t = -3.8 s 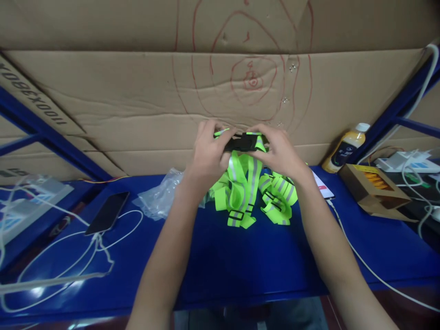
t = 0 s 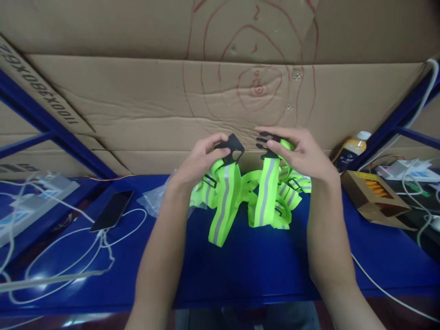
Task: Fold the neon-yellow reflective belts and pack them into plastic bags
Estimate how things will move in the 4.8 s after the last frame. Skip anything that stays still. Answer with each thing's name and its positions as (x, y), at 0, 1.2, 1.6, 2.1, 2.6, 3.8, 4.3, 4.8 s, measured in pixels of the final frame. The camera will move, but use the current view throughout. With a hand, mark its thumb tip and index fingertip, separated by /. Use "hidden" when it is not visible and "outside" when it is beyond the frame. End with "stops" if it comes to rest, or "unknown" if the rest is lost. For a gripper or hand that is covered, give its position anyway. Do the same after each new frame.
neon-yellow reflective belt with black buckle: (244, 185) (245, 187) (243, 188) (243, 188) (243, 186) (238, 166) (242, 165) (236, 152)
left hand: (234, 151)/(233, 150) (247, 162)/(243, 162) (250, 160)/(245, 163) (253, 161)/(250, 164) (250, 156)/(245, 158) (238, 152)/(240, 143) (246, 160)/(241, 145) (236, 145)/(228, 133)
right hand: (264, 144)/(256, 136) (250, 145)/(251, 151) (251, 133)/(237, 146) (253, 133)/(231, 142) (254, 160)/(250, 160) (250, 159)/(240, 142) (256, 155)/(255, 150) (250, 152)/(248, 143)

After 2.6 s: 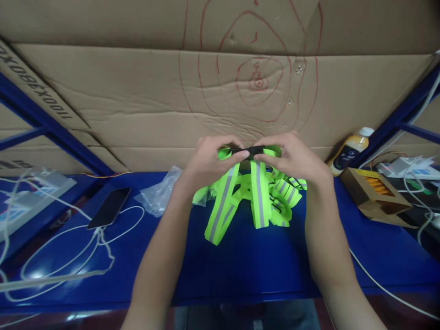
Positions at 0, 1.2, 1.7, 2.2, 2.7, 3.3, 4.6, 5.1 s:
neon-yellow reflective belt with black buckle: (242, 183) (237, 163) (241, 161) (235, 148) (244, 154) (233, 151) (240, 157) (247, 149)
left hand: (250, 152)/(244, 155) (237, 148)/(239, 139) (245, 156)/(241, 141) (234, 141)/(227, 128) (243, 157)/(241, 135) (235, 145)/(232, 128) (240, 175)/(246, 145) (250, 168)/(252, 135)
right hand: (254, 157)/(250, 157) (250, 156)/(239, 137) (256, 152)/(254, 146) (250, 148)/(247, 139) (254, 159)/(253, 156) (247, 155)/(233, 136) (252, 167)/(245, 136) (257, 170)/(255, 151)

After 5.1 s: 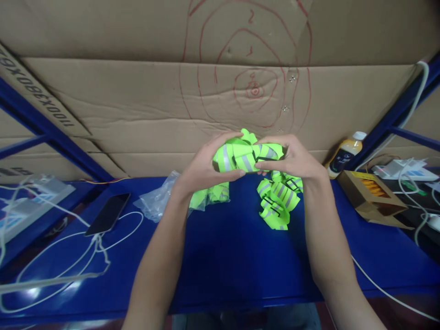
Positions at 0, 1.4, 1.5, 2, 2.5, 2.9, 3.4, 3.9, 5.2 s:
neon-yellow reflective belt with black buckle: (244, 154) (236, 149) (240, 149) (242, 152) (243, 155) (240, 157) (260, 140) (260, 138) (262, 159)
clear zip plastic bag: (157, 197) (157, 197) (157, 197) (157, 197) (157, 197) (157, 197) (170, 183) (175, 178) (215, 158)
left hand: (248, 173)/(249, 141) (239, 155)/(232, 139) (244, 157)/(237, 138) (252, 154)/(241, 144) (246, 148)/(241, 146) (238, 141)/(239, 130) unknown
right hand: (254, 174)/(252, 155) (242, 163)/(240, 131) (239, 158)/(244, 125) (237, 161)/(239, 144) (234, 166)/(239, 150) (232, 162)/(234, 147) (257, 137)/(258, 129) (257, 134)/(259, 128) (266, 162)/(253, 147)

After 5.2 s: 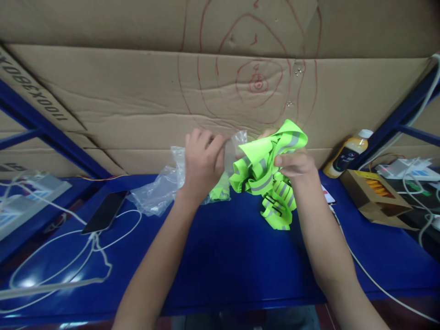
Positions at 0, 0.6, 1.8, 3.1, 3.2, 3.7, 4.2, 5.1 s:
neon-yellow reflective belt with black buckle: (267, 158) (269, 147) (258, 141) (246, 147) (244, 148) (243, 160) (243, 154) (235, 156)
clear zip plastic bag: (217, 156) (234, 167) (227, 152) (226, 153) (226, 154) (229, 162) (232, 158) (227, 156)
left hand: (223, 145)/(229, 144) (250, 183)/(248, 139) (242, 164)/(227, 130) (251, 167)/(232, 132) (246, 165)/(227, 134) (245, 174)/(238, 144) (250, 169)/(234, 136) (250, 175)/(232, 137)
right hand: (271, 161)/(257, 145) (278, 143)/(273, 145) (253, 141)/(258, 130) (238, 156)/(251, 145) (233, 157)/(246, 144) (230, 162)/(244, 166) (241, 152)/(253, 157) (241, 150)/(237, 142)

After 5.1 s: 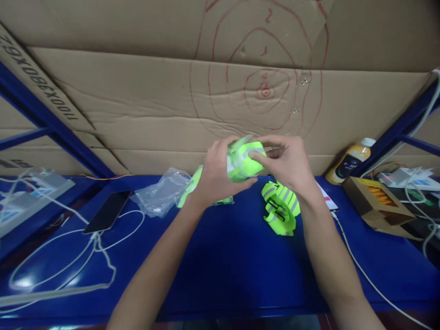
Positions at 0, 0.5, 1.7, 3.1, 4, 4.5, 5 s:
neon-yellow reflective belt with black buckle: (242, 159) (240, 159) (229, 159) (237, 175) (238, 182) (237, 176) (235, 173)
clear zip plastic bag: (236, 159) (238, 156) (231, 151) (237, 170) (238, 176) (236, 172) (234, 170)
left hand: (255, 179)/(240, 141) (249, 172)/(238, 138) (252, 166)/(223, 128) (223, 139)/(221, 149) (244, 153)/(243, 154) (240, 152)/(241, 153) (232, 147)/(233, 151)
right hand: (249, 154)/(245, 146) (249, 155)/(246, 147) (241, 157)/(240, 150) (251, 145)/(259, 150) (243, 157)/(245, 160) (250, 153)/(247, 158) (250, 154)/(250, 158)

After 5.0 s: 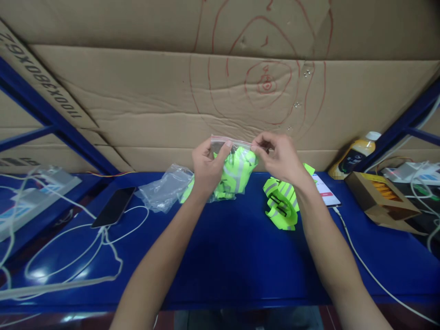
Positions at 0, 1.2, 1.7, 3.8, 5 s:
neon-yellow reflective belt with black buckle: (236, 169) hidden (245, 184) stops
clear zip plastic bag: (235, 165) hidden (245, 181) (255, 187) (255, 187)
neon-yellow reflective belt: (188, 191) (188, 191) (201, 179) (227, 205) (251, 140)
clear plastic bag: (187, 192) (187, 192) (203, 177) (216, 223) hidden
left hand: (233, 142)/(233, 146) (200, 138)/(201, 143) (212, 174)/(200, 161) (236, 211)/(237, 185) (228, 126)/(224, 123)

